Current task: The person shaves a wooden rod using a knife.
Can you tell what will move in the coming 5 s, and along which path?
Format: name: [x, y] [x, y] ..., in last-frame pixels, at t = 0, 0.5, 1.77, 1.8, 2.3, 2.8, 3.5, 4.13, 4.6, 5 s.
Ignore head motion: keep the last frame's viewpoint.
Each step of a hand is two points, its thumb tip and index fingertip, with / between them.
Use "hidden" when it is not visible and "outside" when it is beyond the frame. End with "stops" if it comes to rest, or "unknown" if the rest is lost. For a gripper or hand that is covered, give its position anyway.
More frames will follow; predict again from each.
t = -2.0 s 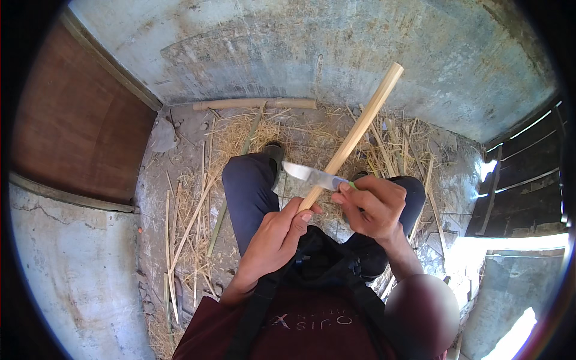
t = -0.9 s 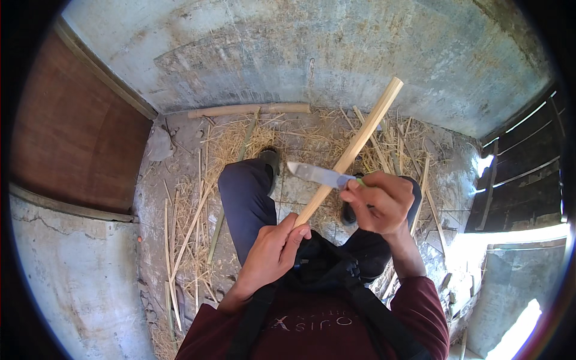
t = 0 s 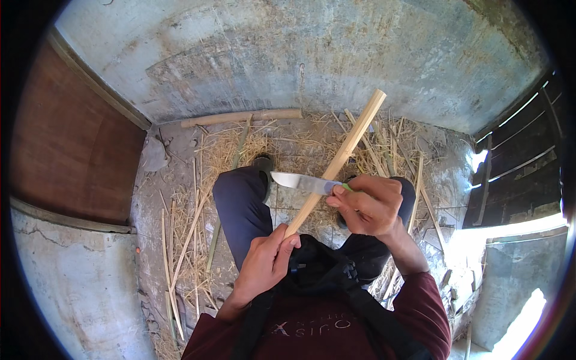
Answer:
light wooden rod: [335, 167] [334, 178] [322, 172] [321, 173] [314, 177] [306, 177] [320, 170] [319, 169] [318, 170] [318, 176]
green-handled knife: [318, 185] [371, 121] [340, 138] [339, 138] [335, 135] [368, 124] [307, 188] [314, 175] [310, 185] [337, 137]
left hand: [295, 239]/[293, 242] [292, 243]/[290, 250] [287, 240]/[287, 245] [287, 240]/[287, 245] [282, 246]/[282, 250] [276, 240]/[279, 251] [283, 237]/[285, 246] [283, 238]/[285, 246] [281, 239]/[280, 246] [281, 241]/[279, 248]
right hand: [334, 190]/[347, 187] [363, 145]/[375, 151] [344, 159]/[356, 162] [346, 156]/[358, 160] [354, 142]/[363, 148] [368, 142]/[375, 144] [315, 203]/[324, 197] [321, 190]/[332, 186] [326, 182]/[342, 185] [338, 160]/[354, 164]

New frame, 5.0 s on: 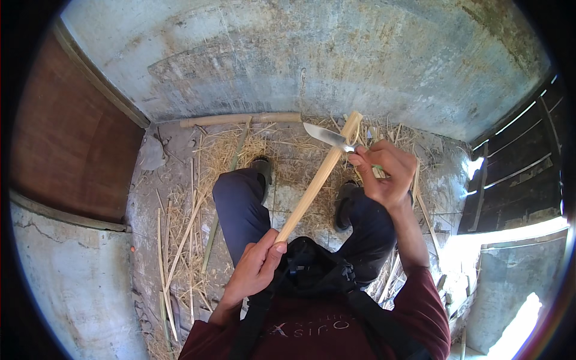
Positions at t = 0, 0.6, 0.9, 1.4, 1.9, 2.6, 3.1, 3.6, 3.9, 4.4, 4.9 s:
light wooden rod: [320, 179] [315, 187] [310, 185] [324, 160] [330, 158] [331, 156] [329, 159] [324, 160] [325, 161] [328, 162] [331, 162]
green-handled knife: [340, 141] [333, 136] [371, 120] [304, 198] [295, 215] [301, 213] [312, 192] [302, 201] [309, 188] [304, 200] [307, 194]
left hand: [282, 243]/[279, 249] [276, 246]/[271, 257] [274, 244]/[272, 256] [283, 225]/[290, 239] [289, 223]/[297, 234] [288, 223]/[297, 235] [290, 227]/[295, 237] [288, 225]/[292, 238] [292, 225]/[290, 237] [293, 226]/[291, 232] [292, 229]/[288, 238]
right hand: [341, 164]/[356, 168] [351, 146]/[357, 150] [376, 129]/[381, 133] [313, 209]/[321, 201] [306, 220]/[313, 213] [312, 218]/[320, 212] [316, 209]/[326, 202] [316, 208]/[327, 204] [320, 202]/[331, 198] [314, 212]/[321, 204] [316, 208]/[323, 202]

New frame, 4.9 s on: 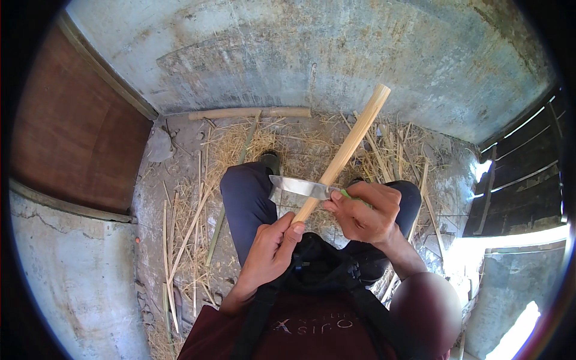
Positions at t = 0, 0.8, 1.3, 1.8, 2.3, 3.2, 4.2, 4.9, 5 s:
light wooden rod: [342, 157] [336, 167] [327, 168] [326, 172] [293, 166] [324, 168] [291, 126] [308, 98] [312, 96]
green-handled knife: [317, 190] [320, 182] [332, 158] [353, 127] [389, 134] [367, 103] [366, 85] [293, 156] [286, 173]
left hand: [301, 224]/[296, 234] [297, 229]/[293, 239] [293, 229]/[290, 240] [288, 231]/[285, 243] [270, 223]/[269, 239] [307, 211]/[312, 212] [271, 210]/[287, 207] [280, 196]/[294, 194] [283, 196]/[292, 191]
right hand: [325, 204]/[334, 198] [337, 189]/[351, 190] [350, 171]/[354, 175] [356, 152]/[366, 155] [382, 124]/[391, 127] [350, 124]/[346, 112] [371, 103]/[376, 71] [302, 178]/[313, 159] [297, 188]/[305, 170]

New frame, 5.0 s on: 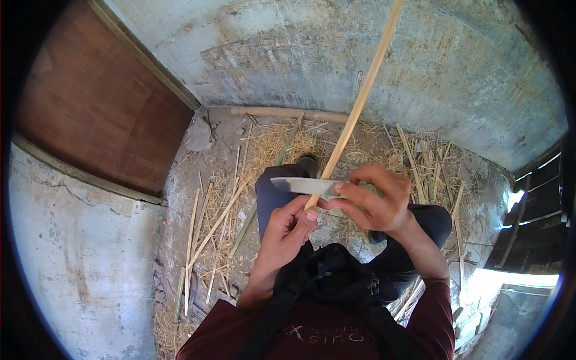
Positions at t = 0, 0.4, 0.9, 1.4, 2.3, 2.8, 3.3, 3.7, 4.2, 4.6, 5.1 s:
light wooden rod: [356, 110] [356, 113] [361, 111] [364, 113] [354, 127] [350, 134] [344, 150] [343, 152] [342, 168] [331, 168] [326, 137]
green-handled knife: [322, 187] [325, 184] [328, 184] [336, 173] [348, 149] [339, 155] [365, 119] [364, 123] [378, 106] [432, 110] [421, 91]
left hand: [316, 209]/[326, 204] [320, 214]/[325, 207] [321, 214]/[325, 211] [320, 216]/[322, 217] [313, 222]/[314, 222] [308, 226]/[309, 228] [305, 232]/[305, 232] [305, 235]/[304, 234] [303, 240]/[303, 241] [297, 237]/[299, 237] [296, 218]/[302, 216]
right hand: [331, 203]/[341, 187] [332, 200]/[342, 187] [335, 197]/[346, 188] [341, 189]/[354, 183] [352, 168]/[364, 163] [355, 162]/[365, 159] [369, 137]/[379, 139] [378, 125]/[389, 130] [384, 115]/[395, 122] [419, 109]/[425, 116] [422, 102]/[425, 103]

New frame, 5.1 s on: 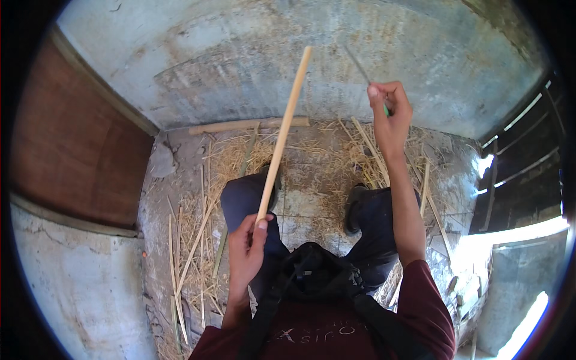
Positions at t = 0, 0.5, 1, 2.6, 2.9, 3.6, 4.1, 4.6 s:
light wooden rod: [282, 139] [306, 107] [301, 112] [309, 109] [315, 109] [299, 110] [312, 109] [306, 110]
green-handled knife: [368, 80] [283, 187] [279, 195] [275, 207] [275, 205] [273, 209] [273, 211] [275, 206]
left hand: [266, 222]/[272, 219] [283, 211]/[286, 204] [283, 213]/[288, 204] [276, 211]/[285, 214] [279, 209]/[284, 210] [277, 213]/[289, 206] [279, 213]/[281, 202] [280, 211]/[283, 210]
right hand: [370, 91]/[374, 91] [291, 202]/[293, 187] [288, 208]/[290, 193] [286, 214]/[287, 211] stops

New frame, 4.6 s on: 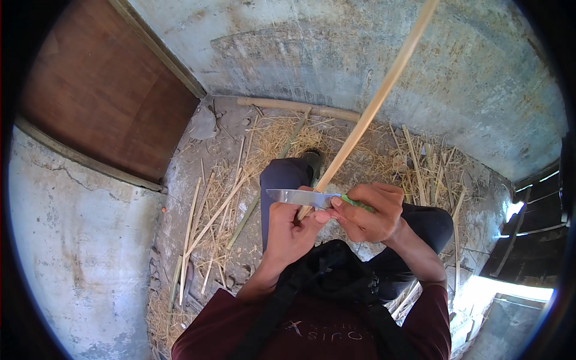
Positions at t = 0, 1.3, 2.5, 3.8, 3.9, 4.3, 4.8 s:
light wooden rod: [373, 110] [381, 111] [349, 105] [360, 104] stops
left hand: [325, 206]/[326, 205] [323, 206]/[325, 197] [317, 201]/[320, 188] [316, 201]/[325, 194] [318, 202]/[325, 194] [314, 210]/[325, 198] [317, 206]/[322, 205]
right hand: [330, 209]/[334, 205] [329, 209]/[332, 203] [329, 216]/[344, 204] [329, 215]/[344, 206] [329, 215]/[344, 206] [326, 222]/[341, 212] [326, 219]/[343, 210]

